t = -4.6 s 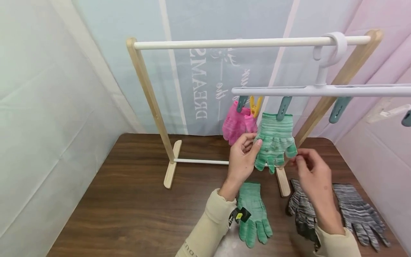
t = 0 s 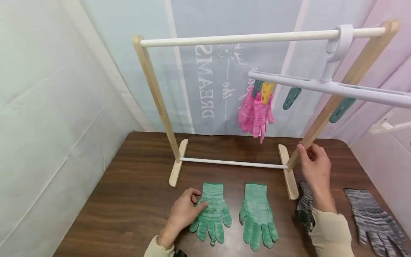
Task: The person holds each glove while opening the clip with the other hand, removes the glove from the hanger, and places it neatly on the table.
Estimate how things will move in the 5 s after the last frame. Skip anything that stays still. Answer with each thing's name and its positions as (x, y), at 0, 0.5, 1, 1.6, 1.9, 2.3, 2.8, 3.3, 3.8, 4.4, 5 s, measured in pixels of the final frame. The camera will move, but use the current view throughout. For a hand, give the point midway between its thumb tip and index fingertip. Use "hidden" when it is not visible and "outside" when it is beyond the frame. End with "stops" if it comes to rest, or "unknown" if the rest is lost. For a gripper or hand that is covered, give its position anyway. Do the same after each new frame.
pink knit glove: (261, 118) (261, 118) (261, 118) (261, 118) (262, 120) (261, 123) (257, 135) (255, 141) stops
left hand: (207, 201) (211, 182) (231, 155) (255, 131) (264, 129) (262, 128) (255, 136) (253, 141) (252, 139) (254, 141) (256, 141)
right hand: (306, 145) (306, 145) (306, 146) (305, 146) (305, 146) (305, 146) (305, 146) (305, 147) (312, 148) (285, 144) (273, 117)

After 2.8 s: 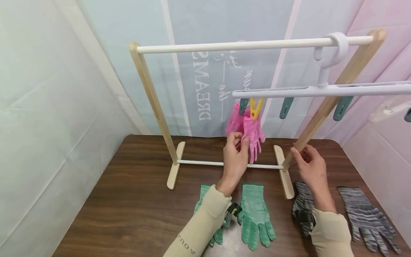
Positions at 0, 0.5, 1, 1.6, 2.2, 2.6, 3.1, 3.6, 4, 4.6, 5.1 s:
pink knit glove: (253, 136) (251, 142) (250, 138) (251, 139) (251, 139) (250, 138) (250, 140) (250, 145) (248, 150) (227, 162) (196, 178)
yellow clothespin: (256, 109) (256, 109) (256, 109) (256, 109) (256, 109) (256, 107) (256, 109) (256, 114) (258, 114) (259, 112) (254, 100)
left hand: (251, 138) (249, 142) (249, 141) (250, 143) (252, 142) (252, 143) (253, 145) (255, 148) (254, 151) (230, 164) (200, 178)
right hand: (299, 147) (300, 148) (305, 148) (280, 144) (268, 119) (262, 110) (258, 107) (258, 109) (259, 108) (259, 104) (263, 113)

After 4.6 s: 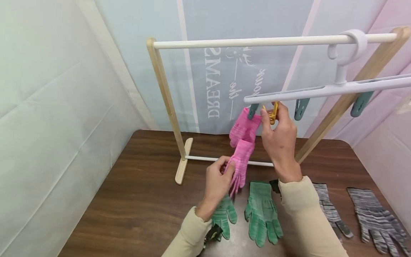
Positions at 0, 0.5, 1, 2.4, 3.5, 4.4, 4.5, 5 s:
pink knit glove: (240, 164) (209, 180) (187, 187) (180, 214) (178, 207) stops
pink knit glove: (245, 127) (245, 127) (245, 127) (245, 127) (245, 127) (245, 127) (245, 127) (250, 117)
yellow clothespin: (272, 114) (268, 103) stops
left hand: (239, 163) (209, 176) (183, 182) (174, 209) (185, 177) (233, 138) (235, 136) (242, 124)
right hand: (272, 105) (275, 114) (295, 135) (315, 145) stops

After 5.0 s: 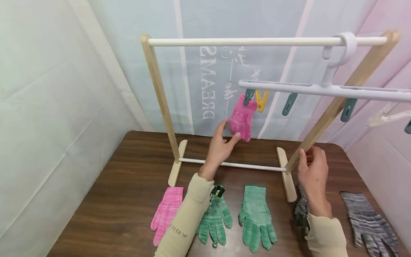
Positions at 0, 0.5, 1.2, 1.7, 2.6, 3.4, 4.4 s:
pink knit glove: (242, 119) (243, 119) (238, 126) (239, 128) (238, 131) (241, 137) (219, 149)
teal hanger clip: (249, 97) (249, 97) (249, 97) (249, 97) (249, 97) (244, 113) (248, 103)
left hand: (236, 126) (240, 123) (238, 130) (238, 133) (236, 134) (240, 137) (219, 149)
right hand: (309, 150) (309, 150) (309, 150) (299, 154) (263, 123) (253, 105) (256, 111)

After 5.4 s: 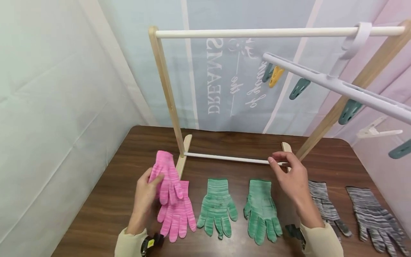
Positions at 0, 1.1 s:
pink knit glove: (167, 176) (143, 193)
left hand: (164, 175) (134, 189)
right hand: (276, 158) (282, 176)

